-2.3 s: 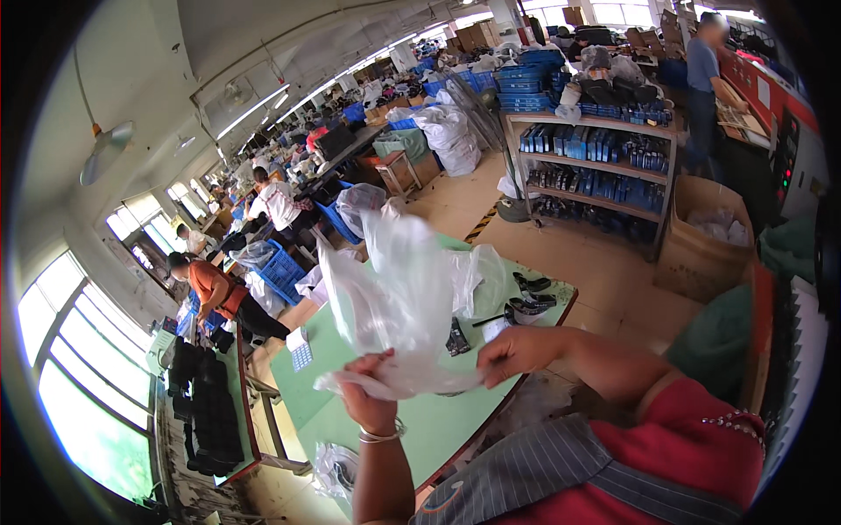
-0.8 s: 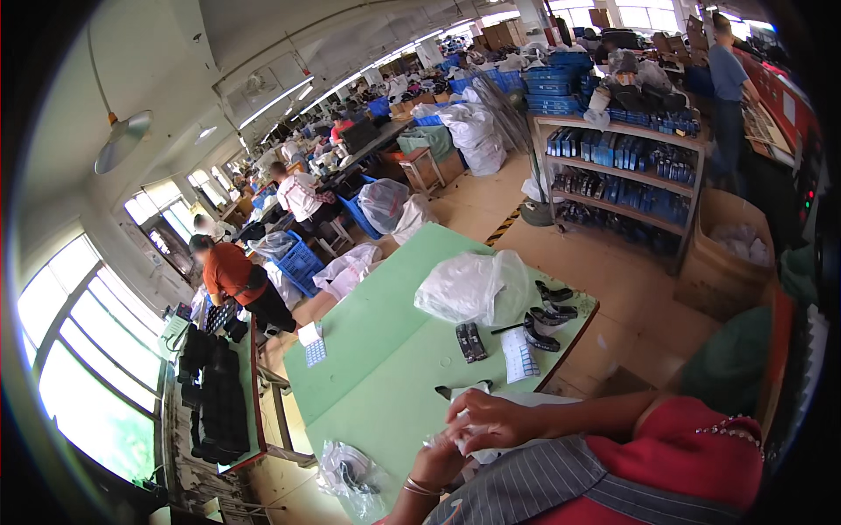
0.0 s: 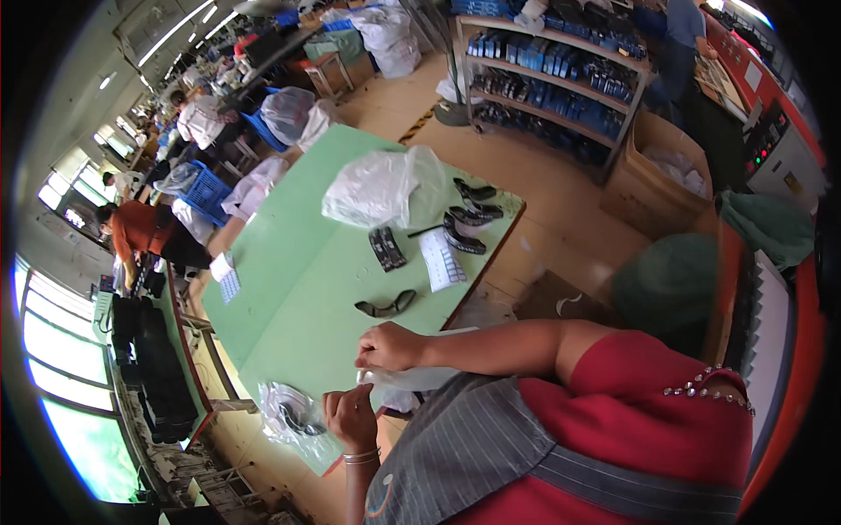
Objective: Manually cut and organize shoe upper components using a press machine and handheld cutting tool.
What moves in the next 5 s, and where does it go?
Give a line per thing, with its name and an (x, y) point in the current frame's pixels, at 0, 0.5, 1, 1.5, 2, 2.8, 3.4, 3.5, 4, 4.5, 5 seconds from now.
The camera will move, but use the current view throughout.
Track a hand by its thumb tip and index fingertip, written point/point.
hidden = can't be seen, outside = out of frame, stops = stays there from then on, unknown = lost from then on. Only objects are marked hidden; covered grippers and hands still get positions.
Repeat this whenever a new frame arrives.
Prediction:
knotted translucent plastic bag of white pieces: (414, 374) (381, 374) (331, 368) stops
sheet of blue-bordered labels: (440, 260) (440, 260) (441, 263) (403, 269) (377, 296) (348, 362) (371, 372) (374, 368) (377, 367) (350, 403) (335, 423)
left hand: (367, 389)/(363, 393) (311, 390)/(313, 397) (339, 388)/(334, 389) (392, 350)/(390, 353) (339, 342)/(344, 322) (343, 359)/(339, 351) (368, 365)/(363, 370) (369, 363)/(365, 369) (373, 363)/(368, 367) (334, 401)/(334, 389) (321, 420)/(319, 410)
right hand: (359, 364)/(368, 358) (428, 301)/(438, 306) (453, 287)/(456, 292) (444, 290)/(441, 280) (456, 301)/(451, 287) (369, 342)/(360, 317) (387, 351)/(374, 342) (384, 346)/(375, 341) (384, 339)/(379, 338) (348, 377)/(344, 366) (331, 399)/(334, 396)

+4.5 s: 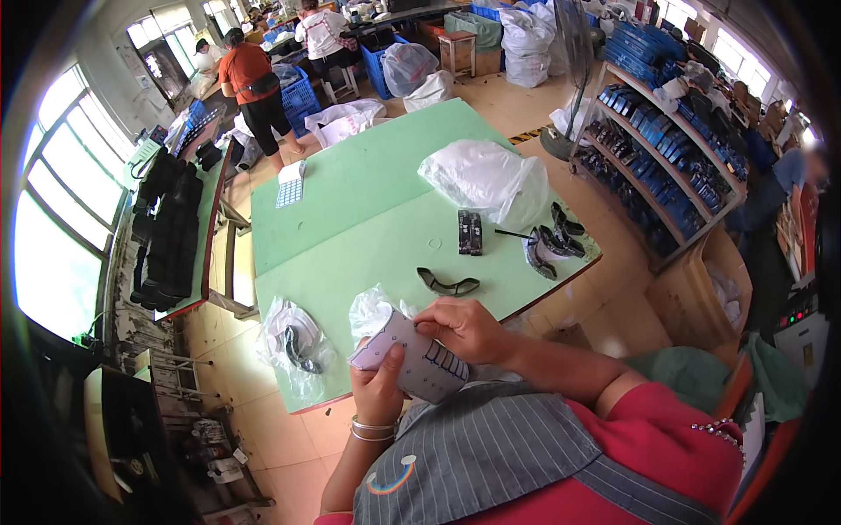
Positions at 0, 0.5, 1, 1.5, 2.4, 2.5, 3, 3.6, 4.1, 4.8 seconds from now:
knotted translucent plastic bag of white pieces: (372, 314) (372, 314) (372, 314) (372, 314) (375, 330) (371, 324) (372, 307) (386, 331) (384, 340) (359, 358)
sheet of blue-bordered labels: (414, 357) (387, 371) (409, 351) (461, 333) (517, 275) stops
small blue-bordered sticker: hidden hidden hidden (501, 298) (494, 318) (491, 320) (378, 326) (394, 344) (394, 338) (374, 362)
left hand: (393, 349)/(395, 337) (364, 362)/(364, 351) (381, 342)/(385, 328) (417, 305)/(423, 299) (348, 318)/(351, 325) (345, 313)/(350, 318) (357, 316)/(359, 311) (378, 349)/(376, 340) (389, 348)/(382, 330) (361, 375)/(356, 363)
right hand: (421, 331)/(418, 318) (389, 345)/(389, 344) (427, 307)/(418, 310) (502, 289)/(484, 313) (496, 309)/(494, 312) (493, 310)/(490, 314) (427, 347)/(408, 336) (421, 283)/(410, 282) (416, 341)/(408, 335) (418, 385)/(388, 359)

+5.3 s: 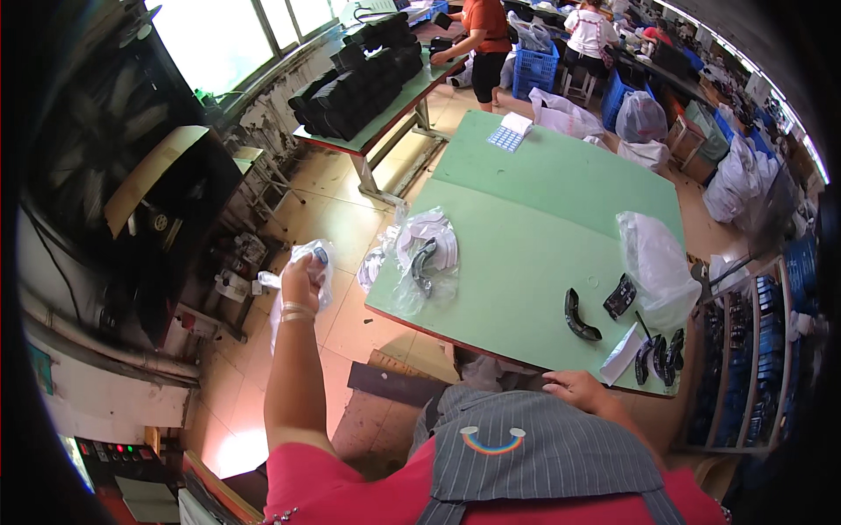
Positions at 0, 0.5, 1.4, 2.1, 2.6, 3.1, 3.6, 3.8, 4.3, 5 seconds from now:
knotted translucent plastic bag of white pieces: (305, 273) (371, 222) (377, 250) (377, 250) hidden hidden hidden hidden hidden hidden
curved black metal cutting die: (420, 266) (420, 266) (420, 266) (457, 287) (497, 352) outside hidden hidden hidden hidden
open clear plastic bag of curved white pieces: (424, 256) (424, 256) (424, 256) (445, 267) (474, 278) hidden hidden hidden hidden hidden
left hand: (307, 254)/(308, 253) (366, 264)/(364, 266) (442, 319)/(436, 307) (450, 301)/(440, 297) (461, 349)/(467, 363) (559, 503)/(563, 503) outside outside unknown
right hand: (548, 390)/(547, 378) (554, 416)/(558, 406) (550, 422)/(557, 415) (533, 449)/(538, 443) (543, 463)/(549, 457) outside outside outside outside outside

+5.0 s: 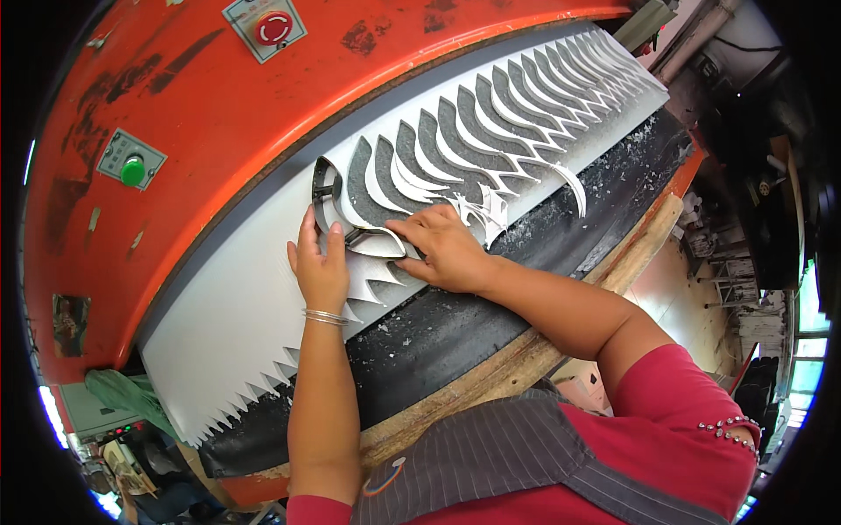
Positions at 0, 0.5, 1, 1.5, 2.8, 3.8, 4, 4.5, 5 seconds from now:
curved black metal cutting die: (339, 220) (338, 217) (347, 237) hidden (397, 293) (482, 500) (456, 489) (430, 416) (373, 334)
stack of curved white cut pieces: hidden hidden hidden hidden hidden hidden (425, 479) (371, 516) (427, 442)
left hand: (335, 229)/(313, 209) (327, 230)/(309, 207) (334, 231)/(311, 216) (193, 330)/(210, 341) (414, 386)/(392, 363) (513, 518)/(486, 490) (499, 512)/(470, 493) outside/(388, 516) (376, 384)/(348, 363)
right hand: (403, 264)/(391, 223) (402, 266)/(389, 226) (400, 268)/(391, 222) outside (402, 321)/(421, 286) (495, 501)/(494, 488) (476, 493)/(489, 479) (445, 439)/(446, 414) (430, 350)/(420, 313)

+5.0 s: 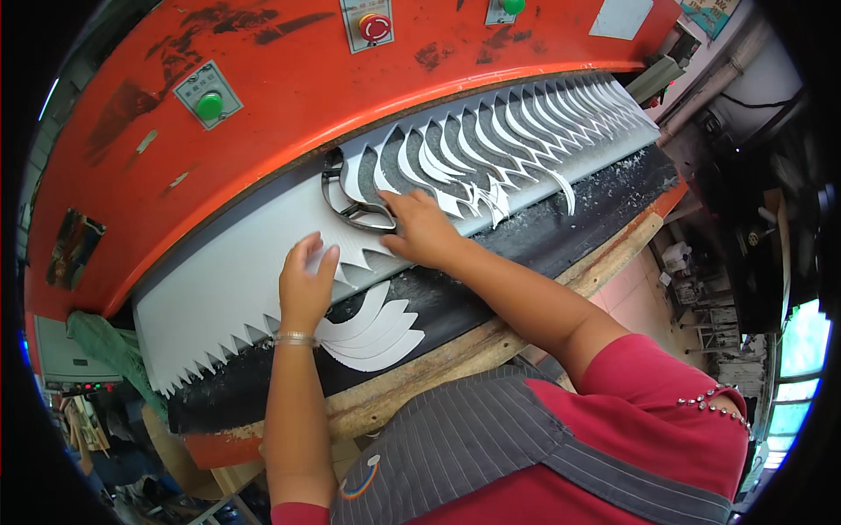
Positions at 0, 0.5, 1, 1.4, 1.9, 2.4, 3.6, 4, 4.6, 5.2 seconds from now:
curved black metal cutting die: (344, 203) (353, 194) (349, 199) (360, 209) hidden hidden (378, 342) (394, 382) (408, 326) (333, 200)
stack of curved white cut pieces: hidden hidden hidden hidden hidden hidden (391, 350) (369, 366) (329, 393) (360, 318)
left hand: (335, 250)/(316, 233) (350, 202)/(326, 184) (346, 202)/(323, 181) (313, 214)/(309, 213) (292, 254)/(289, 283) (406, 382)/(401, 381) (406, 379)/(396, 345) (442, 424)/(409, 385) (276, 388)/(311, 379) (372, 381)/(341, 338)
right hand: (390, 237)/(387, 196) (398, 239)/(396, 205) (397, 239)/(394, 207) (422, 198)/(441, 149) (587, 62)/(621, 49) (435, 384)/(428, 365) (426, 383)/(432, 367) (419, 411)/(433, 392) (413, 286)/(390, 335) (353, 240)/(361, 211)

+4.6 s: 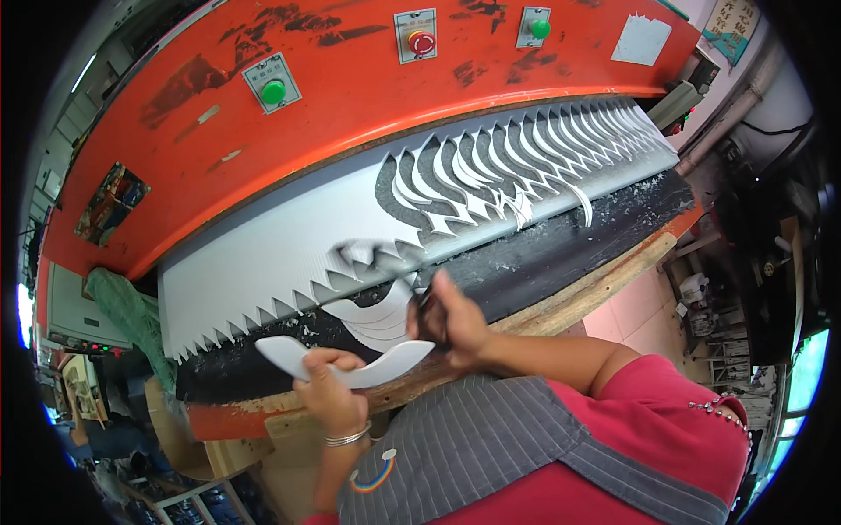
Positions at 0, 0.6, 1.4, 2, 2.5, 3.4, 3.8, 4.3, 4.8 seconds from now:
curved black metal cutting die: (428, 315) (369, 197) (365, 202) (364, 206) (363, 222) (379, 225) (388, 227) (368, 190) (399, 372)
stack of curved white cut pieces: (348, 370) (384, 305) stops
left hand: (303, 355)/(335, 352) (391, 361)/(367, 319) (367, 207)/(350, 189) (362, 209)/(347, 191) (354, 217)/(333, 203) (419, 372)/(413, 370) (419, 370)/(412, 372) (407, 332)/(407, 323) (423, 405)/(407, 359)
right hand: (438, 276)/(413, 321) (385, 235)/(394, 209) (403, 245)/(401, 210) (402, 246)/(398, 215) (397, 245)/(399, 205) (448, 370)/(438, 339) (445, 382)/(441, 364) (368, 224)/(387, 205) (429, 401)/(434, 382)

